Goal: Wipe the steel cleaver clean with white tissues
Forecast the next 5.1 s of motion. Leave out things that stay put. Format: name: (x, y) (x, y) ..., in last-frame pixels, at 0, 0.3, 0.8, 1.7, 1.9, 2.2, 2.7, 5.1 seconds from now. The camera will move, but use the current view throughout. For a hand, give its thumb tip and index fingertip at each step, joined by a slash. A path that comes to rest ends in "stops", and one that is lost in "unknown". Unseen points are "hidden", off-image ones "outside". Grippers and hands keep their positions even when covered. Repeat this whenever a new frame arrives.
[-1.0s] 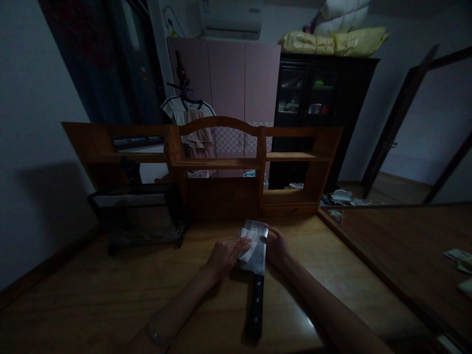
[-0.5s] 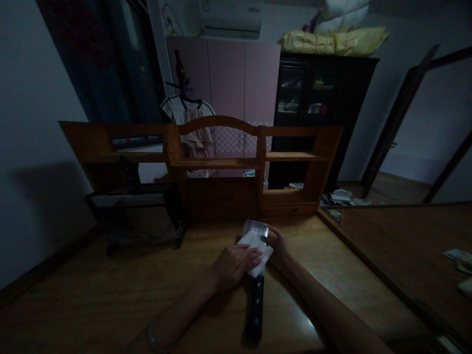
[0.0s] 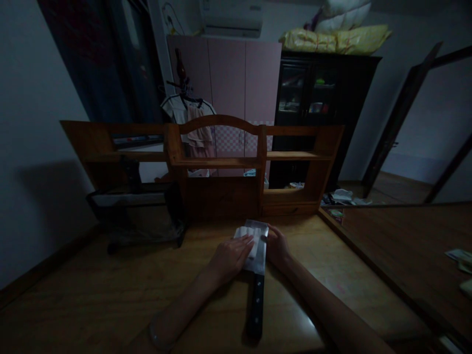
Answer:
steel cleaver with black handle: (258, 265) (259, 266) (259, 266) (259, 268) (259, 268) (254, 269) (250, 276) (258, 262)
white tissue: (247, 239) (251, 239) (251, 238) (260, 248) (258, 243) (243, 231) (251, 230) (264, 258)
left hand: (251, 250)/(259, 243) (253, 256)/(263, 244) (256, 258)/(267, 246) (265, 268)/(277, 253) (262, 262)/(274, 247) (246, 242)/(253, 230) (253, 248)/(262, 234) (258, 265)/(275, 268)

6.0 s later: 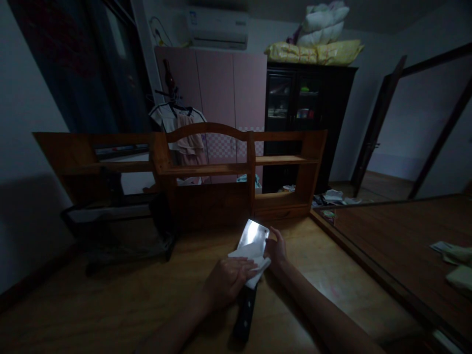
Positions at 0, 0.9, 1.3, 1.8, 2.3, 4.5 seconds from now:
white tissue: (251, 264) (238, 249) (250, 264) (239, 247) (242, 251) (244, 250)
left hand: (247, 271)/(262, 273) (233, 258)/(247, 256) (244, 274)/(261, 270) (234, 254)/(245, 248) (245, 266)/(256, 262) (246, 268)/(258, 259)

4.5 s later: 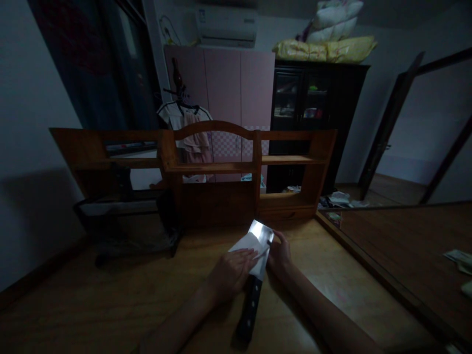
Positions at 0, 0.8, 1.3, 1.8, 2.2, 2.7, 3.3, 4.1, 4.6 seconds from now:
steel cleaver with black handle: (257, 269) (256, 271) (251, 271) (246, 276) stops
white tissue: (249, 250) (248, 252) (245, 242) (243, 243) (238, 243) (248, 252) (242, 242) (247, 241) (237, 241)
left hand: (251, 268)/(263, 260) (252, 269)/(263, 262) (246, 257)/(260, 248) (246, 257)/(256, 246) (241, 257)/(250, 246) (251, 264)/(261, 258) (240, 254)/(252, 243) (244, 255)/(255, 244) (240, 256)/(248, 245)
right hand: (270, 232)/(264, 234) (269, 231)/(263, 237) (262, 231)/(260, 234) (260, 232)/(248, 239) (258, 233)/(245, 242) (256, 235)/(250, 250) (258, 232)/(245, 242) stops

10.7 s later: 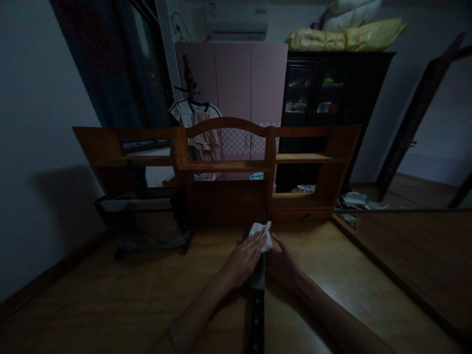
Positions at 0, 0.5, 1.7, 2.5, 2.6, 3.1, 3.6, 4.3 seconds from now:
steel cleaver with black handle: (258, 280) (257, 282) (260, 281) (262, 277) (263, 276) (262, 270) stops
white tissue: (260, 236) (260, 239) (261, 252) (268, 262) (269, 260) (254, 244) (267, 260) (257, 252)
left hand: (260, 249)/(270, 236) (260, 250)/(270, 239) (266, 258)/(276, 255) (272, 268)/(284, 267) (272, 267)/(282, 264) (260, 252)/(267, 245) (268, 263)/(277, 266) (258, 253)/(265, 254)
right hand: (272, 237)/(257, 242) (270, 237)/(259, 244) (273, 235)/(266, 241) (280, 234)/(274, 244) (280, 233)/(274, 243) (283, 233)/(274, 237) stops

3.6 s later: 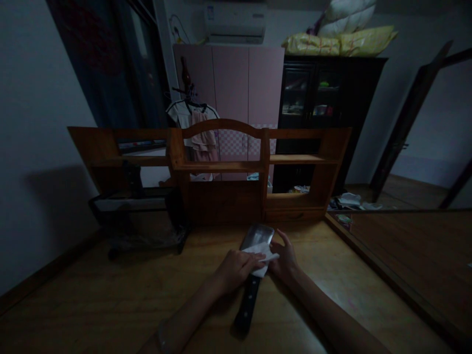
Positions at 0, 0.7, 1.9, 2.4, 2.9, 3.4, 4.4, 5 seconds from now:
white tissue: (260, 258) (251, 250) (262, 264) (257, 256) (249, 243) (251, 242) (252, 237) (251, 235)
left hand: (260, 260)/(269, 263) (251, 251)/(258, 252) (254, 253)/(265, 274) (252, 248)/(261, 262) (248, 242)/(254, 247) (255, 249)/(262, 244) (257, 254)/(262, 240) (254, 251)/(259, 238)
right hand: (276, 232)/(269, 239) (277, 232)/(268, 237) (274, 233)/(267, 238) (274, 233)/(270, 238) (273, 233)/(267, 236) (273, 233)/(268, 236) (261, 241)/(258, 236) (256, 250)/(255, 238)

